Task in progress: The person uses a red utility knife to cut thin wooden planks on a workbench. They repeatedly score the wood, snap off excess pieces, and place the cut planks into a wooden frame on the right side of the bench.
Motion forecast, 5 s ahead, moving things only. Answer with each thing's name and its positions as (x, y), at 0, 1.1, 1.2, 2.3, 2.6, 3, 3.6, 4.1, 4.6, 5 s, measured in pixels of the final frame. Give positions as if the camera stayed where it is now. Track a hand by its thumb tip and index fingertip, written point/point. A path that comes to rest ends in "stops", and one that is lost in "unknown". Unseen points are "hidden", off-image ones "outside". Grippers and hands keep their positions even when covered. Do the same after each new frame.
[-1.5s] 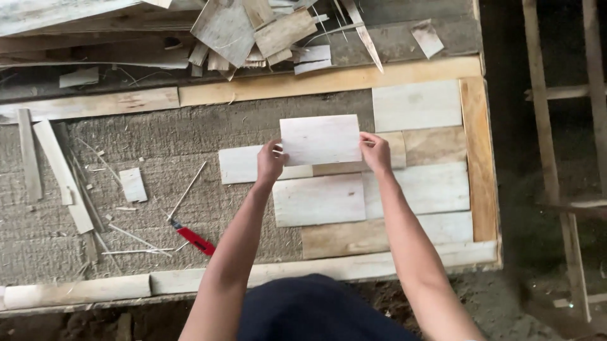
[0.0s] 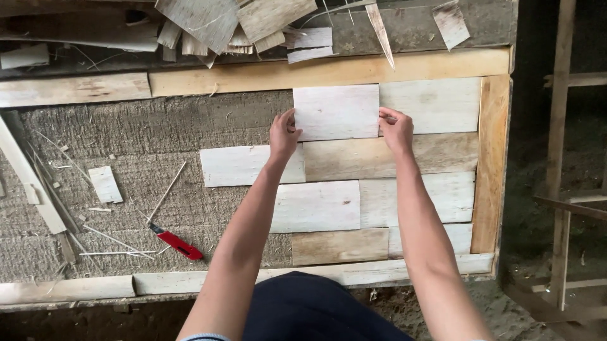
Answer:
left hand: (300, 132)/(293, 110) (306, 137)/(295, 111) (305, 138)/(295, 111) (276, 178)/(280, 169) (243, 225)/(245, 218) (206, 256)/(198, 251) (207, 252)/(183, 252) (208, 251)/(185, 250) (208, 250)/(185, 249) (205, 256)/(184, 253)
right hand: (381, 122)/(379, 110) (372, 123)/(375, 104) (372, 123)/(374, 104) (342, 180)/(343, 174) (305, 229)/(302, 226) (296, 248)/(293, 247) (288, 266)/(289, 263) (292, 265)/(293, 260) stops

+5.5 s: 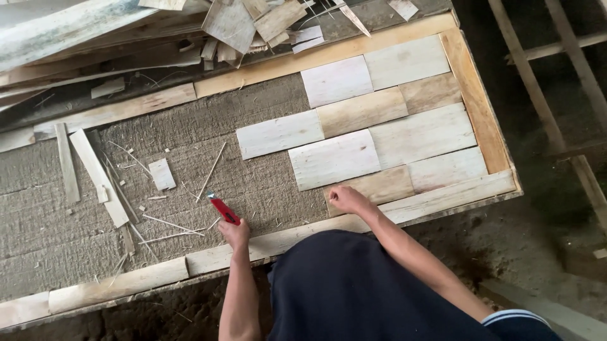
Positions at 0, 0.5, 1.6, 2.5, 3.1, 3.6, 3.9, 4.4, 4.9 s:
red utility knife: (225, 210) (235, 204) (265, 206) (266, 205) (264, 203) (265, 203) (268, 197) (264, 207) (244, 198)
left hand: (244, 220)/(227, 220) (246, 206)/(238, 208) (277, 213)/(268, 210) (279, 212)/(272, 208) (274, 212)/(270, 211) (278, 211)/(270, 207) (280, 206)/(271, 204) (279, 217)/(270, 217) (194, 223)/(195, 222)
right hand: (328, 202)/(329, 200) (325, 203)/(326, 202) (341, 185)/(341, 168) (342, 145)/(342, 113) (337, 150)/(336, 114) (332, 140)/(334, 116) (290, 178)/(289, 170) (254, 216)/(266, 211) (242, 204)/(248, 206)

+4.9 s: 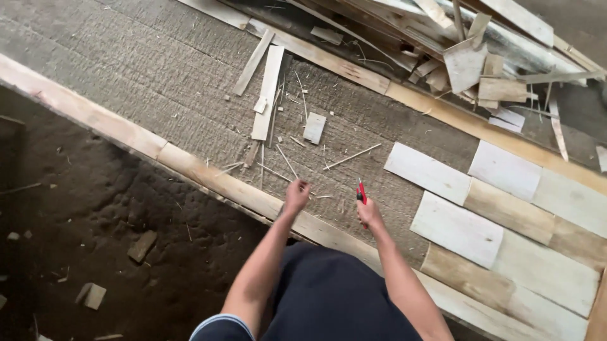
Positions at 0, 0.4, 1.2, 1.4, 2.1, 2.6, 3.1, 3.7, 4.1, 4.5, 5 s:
red utility knife: (362, 198) (350, 198) (358, 188) (354, 176) (364, 186) (359, 176) (359, 180) (358, 178) (364, 178) stops
small white veneer offcut: (314, 128) (314, 128) (336, 130) (354, 40) outside stops
thin straight wooden stick: (352, 157) (352, 157) (352, 157) (352, 157) (361, 147) hidden hidden hidden hidden hidden hidden
long curved wood sliver: (303, 95) (303, 95) (303, 95) (303, 95) (303, 95) (303, 95) (298, 102) (330, 6) (371, 35) stops
left hand: (309, 185)/(308, 183) (281, 144)/(282, 138) (333, 119)/(334, 117) (345, 55)/(338, 48) (340, 154)/(339, 155) (328, 59)/(324, 58) (305, 115)/(300, 115) (348, 20)/(343, 21) (344, 111)/(344, 109) (330, 123)/(331, 125) (373, 38)/(376, 38)
right hand: (357, 201)/(356, 206) (344, 190)/(344, 196) (350, 185)/(351, 190) (346, 174)/(346, 179) (354, 183)/(356, 187) (349, 174)/(349, 178) (348, 178)/(350, 183) (351, 176)/(353, 176) (355, 177)/(355, 181) (356, 182)/(357, 186) (359, 172)/(360, 177)

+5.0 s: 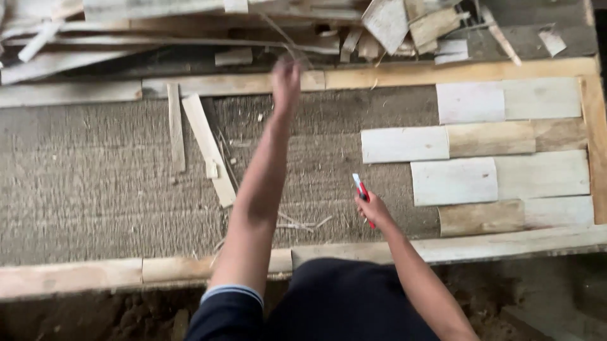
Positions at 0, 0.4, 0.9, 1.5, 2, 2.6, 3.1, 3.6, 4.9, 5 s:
red utility knife: (364, 197) (320, 214) (299, 225) (314, 208) (313, 212) (296, 117) (302, 171) (290, 190) (315, 210) (319, 212)
bunch of thin wood splinters: (281, 226) (281, 226) (259, 241) (281, 200) (287, 189) (228, 105) hidden hidden hidden hidden
narrow tan wood strip: hidden hidden (232, 177) (260, 165) (304, 175) (269, 67) hidden hidden hidden hidden
long pale veneer strip: (209, 151) (209, 151) (209, 151) (209, 151) (209, 151) (209, 151) (209, 151) (209, 147) (229, 141) (255, 148)
left hand: (299, 63)/(301, 59) (248, 146)/(249, 127) (241, 226)/(227, 224) (258, 207)/(255, 206) (293, 215)/(291, 206) (235, 176)/(231, 175) (233, 168)/(219, 166) (234, 167)/(217, 156) (242, 175)/(238, 173) (265, 182)/(260, 181)
right hand: (355, 196)/(357, 195) (310, 222)/(313, 219) (299, 234)/(299, 230) (309, 220)/(314, 219) (296, 204)/(303, 209) (281, 90)/(284, 106) (281, 172)/(291, 174) (274, 188)/(276, 190) (297, 209)/(305, 210) (300, 209)/(311, 211)

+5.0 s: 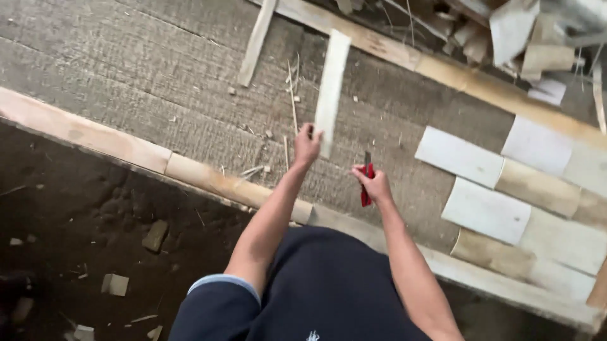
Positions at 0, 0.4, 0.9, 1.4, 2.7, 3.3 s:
red utility knife: (366, 180) (385, 197) (407, 208) (373, 185) (305, 156) (273, 167)
long pale veneer strip: (330, 93) (370, 150) (397, 155) (370, 143) (307, 116) (311, 123)
left hand: (321, 131)/(317, 127) (350, 205)/(348, 191) (269, 248)/(272, 242) (261, 281)/(265, 275) (160, 205)/(165, 201) (238, 184)/(237, 173)
right hand: (350, 169)/(357, 176) (370, 195)/(377, 201) (400, 209)/(404, 203) (359, 191)/(364, 184) (291, 156)/(299, 154) (265, 172)/(270, 169)

